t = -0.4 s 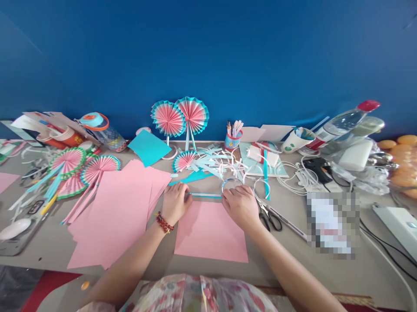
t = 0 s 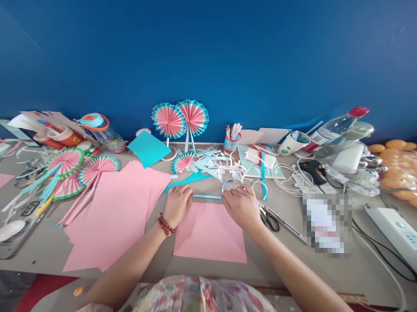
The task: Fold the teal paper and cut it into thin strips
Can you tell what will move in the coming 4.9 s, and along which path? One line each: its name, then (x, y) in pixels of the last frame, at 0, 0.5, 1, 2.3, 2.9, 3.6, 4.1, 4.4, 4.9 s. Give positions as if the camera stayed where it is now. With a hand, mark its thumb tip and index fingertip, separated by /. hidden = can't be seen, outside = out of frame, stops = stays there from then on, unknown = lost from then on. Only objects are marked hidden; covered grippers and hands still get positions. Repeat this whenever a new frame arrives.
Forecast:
white tape roll: (233, 188) (232, 187) (231, 187) (237, 189) (239, 190) (247, 194) (250, 199) (244, 200) (241, 206)
left hand: (188, 196)/(192, 197) (188, 196)/(194, 197) (188, 196)/(193, 197) (222, 213)/(226, 203) (223, 213)/(223, 206) (224, 214)/(226, 204) (210, 213)/(214, 201) (193, 186)/(196, 181) (181, 179)/(182, 182)
right hand: (226, 195)/(227, 198) (225, 196)/(227, 198) (226, 196)/(227, 199) (233, 199)/(236, 200) (234, 200)/(236, 202) (243, 202)/(243, 207) (246, 210)/(244, 211) (243, 211)/(241, 212) (241, 218)/(239, 220)

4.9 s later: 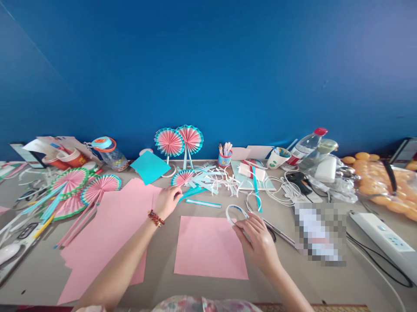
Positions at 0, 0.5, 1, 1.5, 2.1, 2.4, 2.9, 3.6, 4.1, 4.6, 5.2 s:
white tape roll: (237, 216) (239, 218) (243, 220) (241, 218) (240, 216) (242, 219) (240, 218) (235, 215) (224, 213) (224, 223) (234, 204)
thin teal paper strip: hidden hidden hidden (195, 193) (206, 211) (208, 215) (210, 210) stops
bunch of teal paper strips: (191, 192) (194, 193) (202, 196) (196, 191) (187, 194) stops
left hand: (181, 194)/(181, 197) (184, 194)/(184, 197) (196, 192)/(198, 196) (189, 191)/(188, 194) (202, 212)/(205, 211) (202, 215)/(207, 215) (204, 209)/(207, 209) (199, 215)/(202, 215) (216, 218)/(214, 220) (205, 218)/(203, 222) (186, 210)/(185, 214)
right hand: (237, 227)/(236, 229) (240, 229)/(238, 232) (244, 231)/(242, 233) (243, 229)/(241, 232) (241, 228)/(240, 232) (243, 229)/(241, 232) (241, 229)/(241, 232) (235, 225)/(233, 227) (224, 226)/(223, 228) (227, 231)/(229, 238) (226, 203)/(229, 207)

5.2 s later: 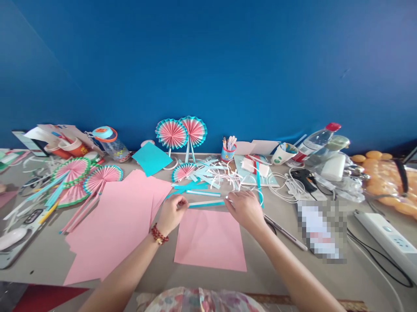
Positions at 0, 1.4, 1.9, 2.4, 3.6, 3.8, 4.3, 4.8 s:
left hand: (187, 203)/(186, 207) (185, 205)/(187, 207) (187, 206)/(187, 202) (186, 207)/(192, 206) (196, 208)/(197, 203) (196, 207)/(199, 205) (218, 225)/(223, 213) (223, 230)/(224, 213)

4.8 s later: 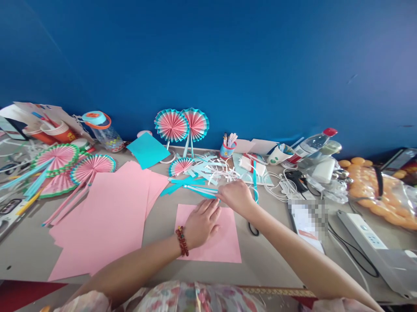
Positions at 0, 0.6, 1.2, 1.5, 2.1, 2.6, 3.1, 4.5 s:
thin teal paper strip: (207, 196) (208, 196) (208, 197) (207, 196) (207, 194) (209, 193) (202, 198) (207, 204)
left hand: (220, 226)/(222, 209) (221, 225)/(219, 206) (221, 225)/(220, 208) (221, 226)/(220, 208) (220, 225)/(220, 208) (218, 222)/(222, 208) (184, 189)/(190, 179) (189, 208)/(194, 204)
right hand: (219, 193)/(225, 194) (218, 195)/(225, 193) (212, 179)/(219, 179) (203, 168)/(210, 168) (189, 161)/(196, 162) (187, 163)/(195, 163) (200, 182)/(210, 183) (220, 204)/(227, 206)

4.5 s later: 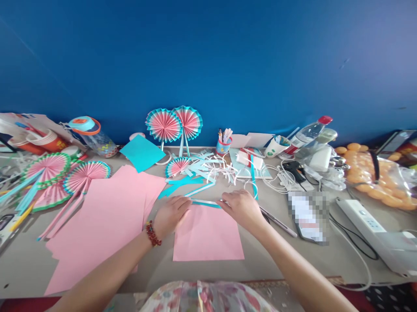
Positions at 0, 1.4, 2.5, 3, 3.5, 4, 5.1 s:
white tape roll: (232, 197) (233, 196) (233, 198) (232, 196) (234, 196) (232, 194) (229, 188)
thin teal paper strip: (206, 204) (205, 204) (206, 204) (202, 203) (205, 204) (215, 203) (215, 200)
left hand: (188, 209)/(193, 204) (187, 211)/(195, 205) (188, 209)/(194, 205) (184, 205)/(189, 201) (189, 220)/(195, 202) (210, 230)/(218, 208) (218, 226)/(220, 207)
right hand: (219, 202)/(226, 204) (224, 203)/(228, 208) (223, 203)/(232, 209) (223, 204)/(234, 212) (222, 205)/(231, 207) (221, 204)/(229, 203) (223, 197)/(226, 196)

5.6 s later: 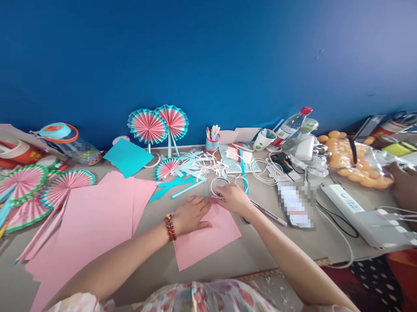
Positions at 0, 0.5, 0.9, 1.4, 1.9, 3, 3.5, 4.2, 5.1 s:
white tape roll: (220, 187) (223, 190) (237, 191) (226, 197) (223, 209) (207, 226) (202, 235) (240, 185) (230, 190)
thin teal paper strip: (205, 198) (204, 199) (203, 198) (199, 203) (193, 189) (188, 194) stops
square pink paper sheet: (205, 232) (204, 232) (204, 232) (204, 230) (199, 225) (200, 242) stops
left hand: (213, 226)/(214, 203) (215, 233)/(214, 203) (211, 229)/(212, 205) (195, 213)/(197, 204) (185, 201)/(192, 192) (199, 223)/(202, 222) (202, 227)/(203, 230) (177, 215)/(181, 211) (178, 200)/(182, 195)
right hand: (215, 197)/(218, 197) (217, 199)/(220, 201) (229, 201)/(233, 202) (221, 207)/(224, 208) (221, 220)/(219, 219) (207, 230)/(204, 226) (212, 218)/(208, 229) (235, 192)/(232, 189) (210, 222)/(204, 213)

